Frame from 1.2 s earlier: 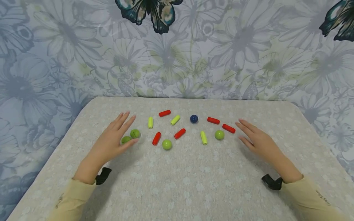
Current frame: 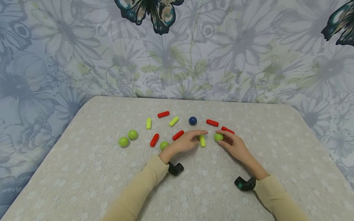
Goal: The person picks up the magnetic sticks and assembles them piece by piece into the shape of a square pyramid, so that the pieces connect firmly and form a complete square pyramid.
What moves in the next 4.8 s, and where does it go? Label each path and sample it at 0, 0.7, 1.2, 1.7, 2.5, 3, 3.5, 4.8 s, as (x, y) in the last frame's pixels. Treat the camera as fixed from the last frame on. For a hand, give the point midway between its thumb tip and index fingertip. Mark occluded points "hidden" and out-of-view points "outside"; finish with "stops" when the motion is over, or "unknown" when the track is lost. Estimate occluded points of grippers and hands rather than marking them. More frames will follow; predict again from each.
yellow-green magnetic stick: (202, 141) (198, 151) (189, 157) stops
green magnetic ball: (218, 138) (219, 138) (219, 137) (213, 146) (201, 156) stops
green magnetic ball: (164, 145) (164, 145) (164, 145) (164, 145) (164, 145) (164, 145) (164, 145) (171, 153)
left hand: (198, 137) (193, 151) (185, 159) (185, 158) (185, 157) (182, 157) (175, 155) (168, 153)
right hand: (212, 137) (213, 137) (213, 137) (206, 147) (194, 157) stops

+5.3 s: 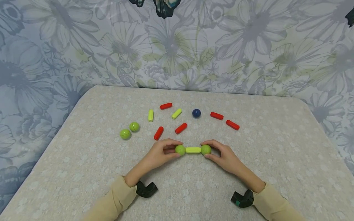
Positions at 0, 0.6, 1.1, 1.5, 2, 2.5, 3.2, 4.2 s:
yellow-green magnetic stick: (177, 114) (177, 114) (177, 114) (177, 114) (177, 114) (176, 114) (176, 114) (179, 141)
green magnetic ball: (206, 150) (204, 158) (196, 166) stops
green magnetic ball: (180, 150) (181, 145) (191, 140) stops
left hand: (176, 150) (177, 144) (187, 138) (187, 138) (175, 120) (172, 114) (170, 115) (170, 138)
right hand: (198, 150) (199, 157) (191, 167) stops

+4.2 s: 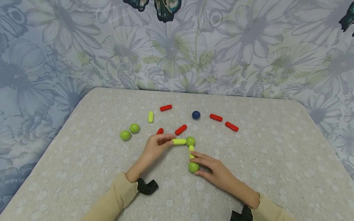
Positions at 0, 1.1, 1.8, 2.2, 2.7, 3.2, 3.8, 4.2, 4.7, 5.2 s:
yellow-green magnetic stick: (192, 152) (192, 152) (192, 152) (192, 152) (192, 152) (192, 152) (192, 152) (207, 159) (194, 160) (187, 162)
yellow-green magnetic stick: (179, 142) (180, 141) (180, 141) (180, 141) (180, 141) (180, 141) (180, 141) (196, 144) (201, 145) (199, 149)
green magnetic ball: (194, 167) (194, 168) (194, 168) (194, 168) (194, 168) (194, 168) (194, 168) (206, 173) (182, 164) (174, 161)
green magnetic ball: (190, 142) (191, 142) (191, 142) (191, 141) (191, 141) (191, 141) (194, 143) (209, 147) (207, 156) (201, 163)
green magnetic ball: (126, 135) (126, 135) (126, 135) (125, 135) (140, 136) (166, 140) (169, 142) (184, 143) (195, 135) (197, 138)
left hand: (170, 140) (151, 123) (127, 126) (123, 133) (139, 136) (162, 139) (165, 142) (166, 143) (175, 158) (170, 161)
right hand: (188, 167) (184, 139) (184, 140) (184, 140) (185, 140) (185, 139) (187, 142) (202, 145) (200, 157) (199, 147)

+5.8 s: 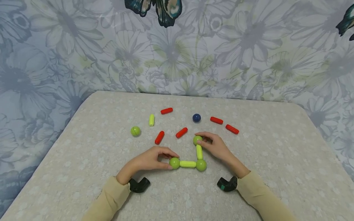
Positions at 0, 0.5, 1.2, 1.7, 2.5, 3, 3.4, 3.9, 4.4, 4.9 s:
yellow-green magnetic stick: (152, 120) (152, 120) (152, 120) (152, 120) (152, 120) (152, 117) (176, 136) (185, 140) stops
left hand: (171, 163) (164, 150) (140, 113) (148, 118) (147, 119) (148, 117) (171, 135) (181, 138) (179, 139) (145, 124)

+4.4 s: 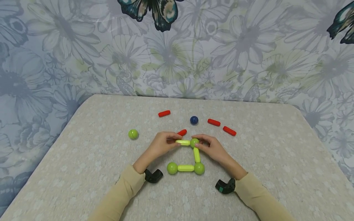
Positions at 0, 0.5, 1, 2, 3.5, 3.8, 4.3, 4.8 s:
green magnetic ball: (133, 134) (133, 134) (127, 137) (145, 136) (171, 143) stops
left hand: (177, 141) (143, 127) (129, 134) (143, 134) (168, 142) (166, 140) (156, 136) (156, 135)

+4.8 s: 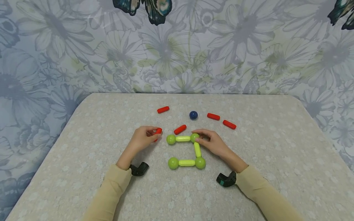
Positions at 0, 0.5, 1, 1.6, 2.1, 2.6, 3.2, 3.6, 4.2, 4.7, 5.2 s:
red magnetic stick: (158, 134) (159, 137) (170, 150) (173, 150) (172, 150) (173, 151) stops
red magnetic stick: (180, 130) (180, 130) (180, 130) (180, 130) (180, 130) (180, 130) (180, 130) (180, 130) (181, 129) (174, 132) (164, 134)
left hand: (155, 132) (155, 135) (165, 148) (167, 150) (166, 144) (168, 144) (169, 144) (163, 133) (179, 127) (169, 133) (161, 134)

